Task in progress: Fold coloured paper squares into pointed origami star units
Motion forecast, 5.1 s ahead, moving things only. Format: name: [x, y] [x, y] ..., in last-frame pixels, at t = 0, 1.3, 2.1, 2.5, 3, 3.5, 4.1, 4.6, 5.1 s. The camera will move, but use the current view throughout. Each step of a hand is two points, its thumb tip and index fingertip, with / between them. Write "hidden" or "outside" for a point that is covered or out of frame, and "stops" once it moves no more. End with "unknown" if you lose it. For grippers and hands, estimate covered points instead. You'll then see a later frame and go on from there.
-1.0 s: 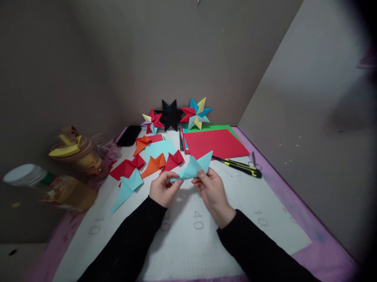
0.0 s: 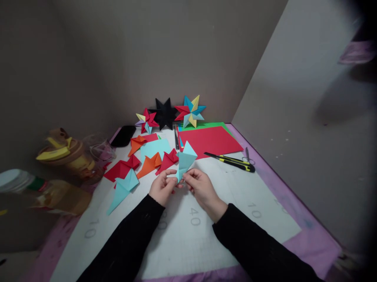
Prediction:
light blue folded paper unit: [186, 160] [180, 165] [179, 171] [178, 174] [178, 175] [179, 184] [179, 182] [183, 199] [176, 185]
left hand: [178, 177]/[176, 173] [187, 187]/[180, 176] [186, 187]/[183, 181] [186, 186]/[182, 187] [184, 183]/[179, 183] [176, 176]/[176, 184] [181, 181]/[178, 182] [189, 194]/[181, 198] [175, 175]/[170, 186]

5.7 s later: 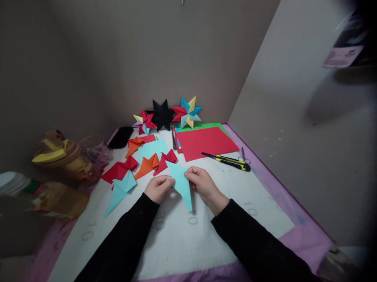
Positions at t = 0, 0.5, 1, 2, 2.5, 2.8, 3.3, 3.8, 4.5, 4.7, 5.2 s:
light blue folded paper unit: [181, 181] [173, 179] [177, 177] [184, 174] [184, 168] [185, 165] [193, 159] [189, 163] [183, 172] [184, 176] [183, 176]
left hand: [176, 179]/[172, 188] [170, 174]/[167, 179] unknown
right hand: [184, 174]/[190, 180] [180, 181]/[184, 186] [181, 182]/[184, 185] [191, 166]/[195, 173] [193, 165]/[194, 172] [195, 165]/[195, 166] [198, 161]/[199, 162] [191, 167]/[193, 168] [188, 171]/[189, 174] [185, 175]/[186, 175] [198, 161]/[199, 164]

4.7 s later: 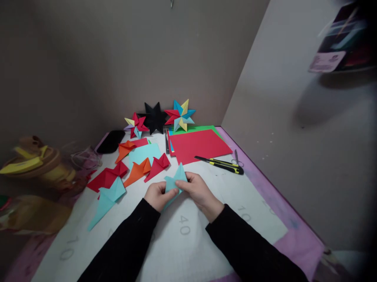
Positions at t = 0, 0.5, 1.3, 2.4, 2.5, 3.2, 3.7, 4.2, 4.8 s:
light blue folded paper unit: [175, 183] [174, 183] [187, 164] [175, 180] [175, 180] [176, 179] [169, 171] [170, 167] [171, 167]
left hand: [179, 189]/[172, 197] [176, 190]/[168, 196] [170, 186]/[171, 185] [166, 180]/[164, 173] [167, 184]/[165, 173] [159, 176]/[159, 179] [150, 171]/[149, 179] [149, 171]/[151, 173] [158, 174]/[156, 173]
right hand: [176, 182]/[178, 182] [190, 167]/[191, 170] [194, 164]/[198, 169] [183, 176]/[180, 174] [183, 175]/[182, 173] [182, 176]/[182, 169] [181, 179]/[184, 171] [180, 176]/[182, 179] [184, 173]/[187, 179]

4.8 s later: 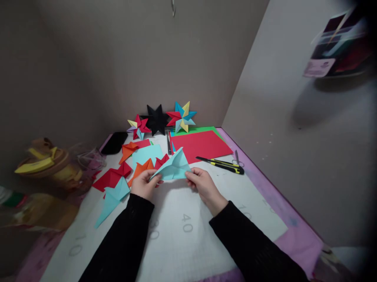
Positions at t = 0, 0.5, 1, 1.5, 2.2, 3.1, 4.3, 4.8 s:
light blue folded paper unit: [174, 167] [174, 169] [168, 179] [170, 183] [170, 185] [175, 188] [173, 178] [168, 171]
left hand: [162, 174]/[159, 173] [162, 173]/[158, 172] [167, 174]/[164, 171] [171, 178]/[168, 175] [169, 177]/[167, 176] [172, 180]/[171, 178] [175, 180]/[173, 181] [171, 177]/[166, 186]
right hand: [187, 173]/[189, 178] [187, 172]/[187, 166] [181, 177]/[179, 182] [171, 190]/[170, 185] [172, 185]/[178, 190] [181, 179]/[182, 181] [177, 182]/[182, 187] [175, 184]/[181, 189]

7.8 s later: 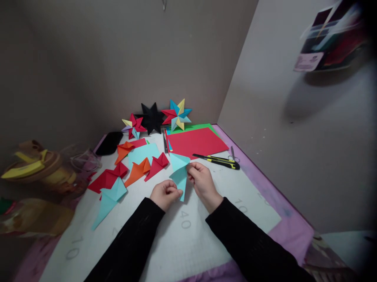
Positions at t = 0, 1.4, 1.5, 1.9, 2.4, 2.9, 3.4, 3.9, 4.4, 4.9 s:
light blue folded paper unit: [180, 173] [176, 185] [176, 185] [178, 188] [176, 174] [173, 173] [169, 173] [170, 174] [170, 172] [174, 176]
left hand: [183, 190]/[175, 192] [169, 180]/[172, 178] [171, 185]/[172, 178] [176, 192]/[179, 183] [169, 179]/[171, 177] [173, 184]/[173, 168] [172, 184]/[173, 171] [172, 185]/[172, 169] [170, 186]/[172, 181] [169, 185]/[174, 182]
right hand: [188, 168]/[188, 171] [179, 178]/[178, 182] [180, 178]/[178, 182] [179, 181]/[177, 183] [177, 185]/[175, 176] [171, 186]/[169, 182] [176, 184]/[170, 180] [176, 184]/[171, 183] [177, 183]/[172, 183] [174, 183]/[170, 179]

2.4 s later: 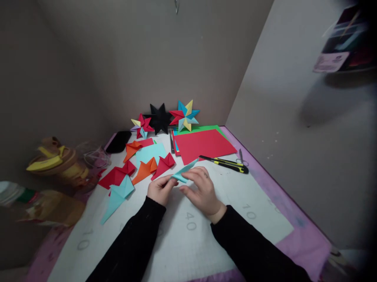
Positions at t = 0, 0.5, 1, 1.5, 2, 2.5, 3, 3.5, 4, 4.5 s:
left hand: [176, 179]/[178, 177] [180, 184]/[180, 168] [179, 184]/[180, 172] [179, 185]/[179, 169] [177, 186]/[179, 181] [176, 185]/[181, 182] [178, 185]/[180, 184] [177, 185]/[180, 186] [174, 180]/[171, 175] [179, 181]/[179, 184]
right hand: [184, 186]/[182, 176] [178, 186]/[176, 182] [183, 184]/[177, 180] [183, 184]/[178, 183] [184, 183]/[179, 183] [181, 183]/[177, 179] [182, 180]/[183, 185] [183, 179]/[184, 182] [185, 175]/[194, 157] [183, 177]/[190, 159]

